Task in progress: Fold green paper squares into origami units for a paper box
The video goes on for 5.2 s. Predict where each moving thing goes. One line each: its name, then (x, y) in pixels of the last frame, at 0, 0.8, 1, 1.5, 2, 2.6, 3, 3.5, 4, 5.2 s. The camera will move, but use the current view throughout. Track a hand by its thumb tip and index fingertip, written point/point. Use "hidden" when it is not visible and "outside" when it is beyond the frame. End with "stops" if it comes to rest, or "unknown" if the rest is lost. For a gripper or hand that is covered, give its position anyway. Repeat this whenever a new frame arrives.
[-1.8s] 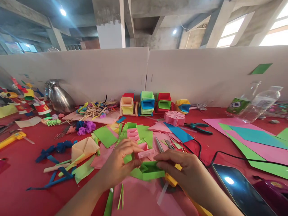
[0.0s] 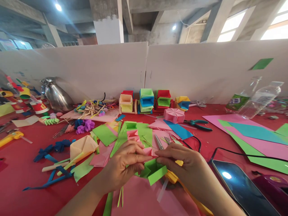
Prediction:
pink and green origami unit chain: (138, 143) (139, 141) (139, 142) (138, 141) (137, 142) (136, 141) (130, 136) (131, 140) (125, 127) (151, 136)
green origami unit: (154, 171) (148, 169) (147, 170) (145, 170) (144, 172) (143, 170) (139, 154) (147, 150) (159, 80) (188, 121)
left hand: (147, 167)/(158, 158) (142, 158)/(146, 159) (142, 158)/(146, 162) (143, 159)/(144, 164) (142, 161)/(142, 165) (140, 158)/(139, 162) (133, 144)/(131, 151) (114, 128)/(118, 123) (125, 136)/(136, 138) (122, 139)/(133, 137)
right hand: (158, 156)/(153, 156) (156, 157)/(155, 166) (154, 159)/(150, 163) (149, 161)/(149, 167) (148, 160)/(147, 169) (148, 157)/(145, 163) (149, 155)/(144, 144) (152, 152)/(154, 154) (169, 80)/(165, 88) (189, 125)/(188, 126)

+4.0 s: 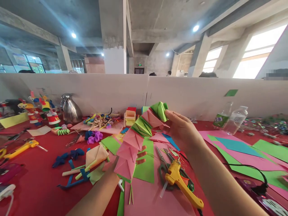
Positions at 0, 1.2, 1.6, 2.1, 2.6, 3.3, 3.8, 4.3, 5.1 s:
pink and green origami unit chain: (136, 137) (153, 145) (152, 141) (152, 141) (153, 140) (152, 141) (153, 141) (153, 141) (147, 151)
green origami unit: (160, 111) (179, 135) (182, 135) (183, 135) (185, 135) (185, 137) (185, 137) (185, 137) (161, 146)
left hand: (134, 145)/(142, 147) (132, 147)/(139, 146) (128, 144)/(134, 143) (128, 142)/(133, 141) (126, 140)/(131, 139) (125, 139)/(130, 137) (125, 139)/(130, 137) (125, 139)/(130, 137) (128, 144)/(129, 143)
right hand: (165, 111)/(163, 114) (180, 137)/(180, 138) (183, 138)/(182, 139) (185, 138)/(184, 138) (188, 139)/(185, 136) (186, 139)/(184, 136) (187, 139)/(184, 137) (187, 139)/(184, 137) (163, 146)/(167, 148)

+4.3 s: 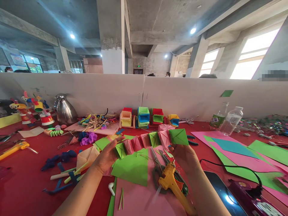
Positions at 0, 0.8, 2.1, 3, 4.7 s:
pink and green origami unit chain: (146, 142) (140, 152) (140, 153) (140, 152) (144, 150)
green origami unit: (179, 137) (155, 147) (149, 152) (150, 154) (152, 154)
left hand: (117, 140)/(123, 137) (121, 145)/(122, 144) (131, 151)/(124, 138) (129, 152)/(126, 134) (134, 152)/(133, 152)
right hand: (180, 140)/(177, 138) (156, 147)/(160, 149) (151, 155)/(158, 160) (151, 156)/(155, 156) (172, 193)/(169, 176)

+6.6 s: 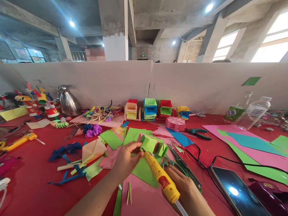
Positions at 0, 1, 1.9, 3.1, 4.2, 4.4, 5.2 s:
pink and green origami unit chain: (152, 145) (153, 145) (153, 145) (146, 140) (144, 141) (144, 143) (148, 160)
green origami unit: (162, 149) (162, 150) (162, 149) hidden (148, 144) (147, 146) (150, 162)
yellow hot glue gun: (162, 176) (167, 174) (164, 182) (193, 170) stops
left hand: (143, 152)/(147, 147) (144, 153)/(147, 148) (143, 151)/(147, 147) (135, 142)/(134, 138) (134, 141)/(133, 138) (133, 142)/(133, 138) (138, 150)/(141, 146)

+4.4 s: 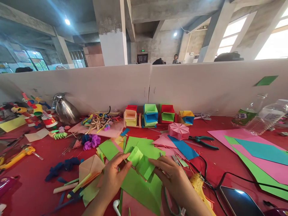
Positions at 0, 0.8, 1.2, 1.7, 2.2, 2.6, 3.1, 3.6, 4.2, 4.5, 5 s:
pink and green origami unit chain: (142, 163) (147, 186) (148, 185) (149, 186) (150, 187) (151, 191) (149, 193) (150, 194) (145, 174) (143, 151) (147, 157)
green origami unit: (146, 168) (149, 190) (151, 184) (152, 188) (154, 193) (154, 197) (153, 202) (151, 202) hidden hidden hidden
left hand: (130, 162)/(131, 155) (136, 172)/(140, 167) (136, 176)/(142, 170) (144, 181)/(144, 175) (144, 185)/(147, 182) (143, 186)/(147, 187) (139, 185)/(144, 190) (145, 186)/(146, 189) (135, 163)/(136, 169) (129, 151)/(129, 157) (131, 161)/(131, 165)
right hand: (155, 168)/(147, 162) (152, 174)/(152, 177) (150, 167)/(154, 171) (149, 169)/(151, 170) (152, 173)/(147, 166) (154, 179)/(151, 181) (152, 184)/(152, 189) (153, 181)/(155, 191) (150, 161)/(145, 161) (164, 152)/(156, 144) (160, 162)/(153, 160)

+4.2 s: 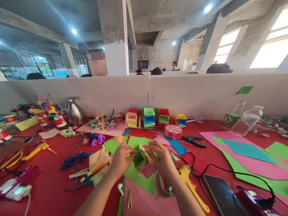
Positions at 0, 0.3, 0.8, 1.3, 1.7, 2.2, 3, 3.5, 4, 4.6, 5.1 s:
pink and green origami unit chain: (143, 160) (142, 145) (145, 149) (144, 148) (146, 149) (146, 150) (144, 149) stops
left hand: (136, 152)/(137, 157) (131, 145)/(131, 150) (132, 153)/(133, 156) (131, 152)/(132, 155) (134, 152)/(133, 159) (135, 152)/(134, 159) (132, 153)/(132, 156) (130, 153)/(132, 156) (132, 152)/(133, 155) (133, 152)/(134, 154) (132, 152)/(133, 157)
right hand: (147, 149)/(143, 150) (158, 144)/(153, 139) (156, 152)/(150, 151) (156, 152)/(154, 154) (158, 152)/(155, 153) (157, 153)/(154, 151) (156, 153)/(154, 152) (155, 153)/(154, 155) (156, 152)/(154, 153) (157, 151)/(154, 152) (156, 153)/(153, 155)

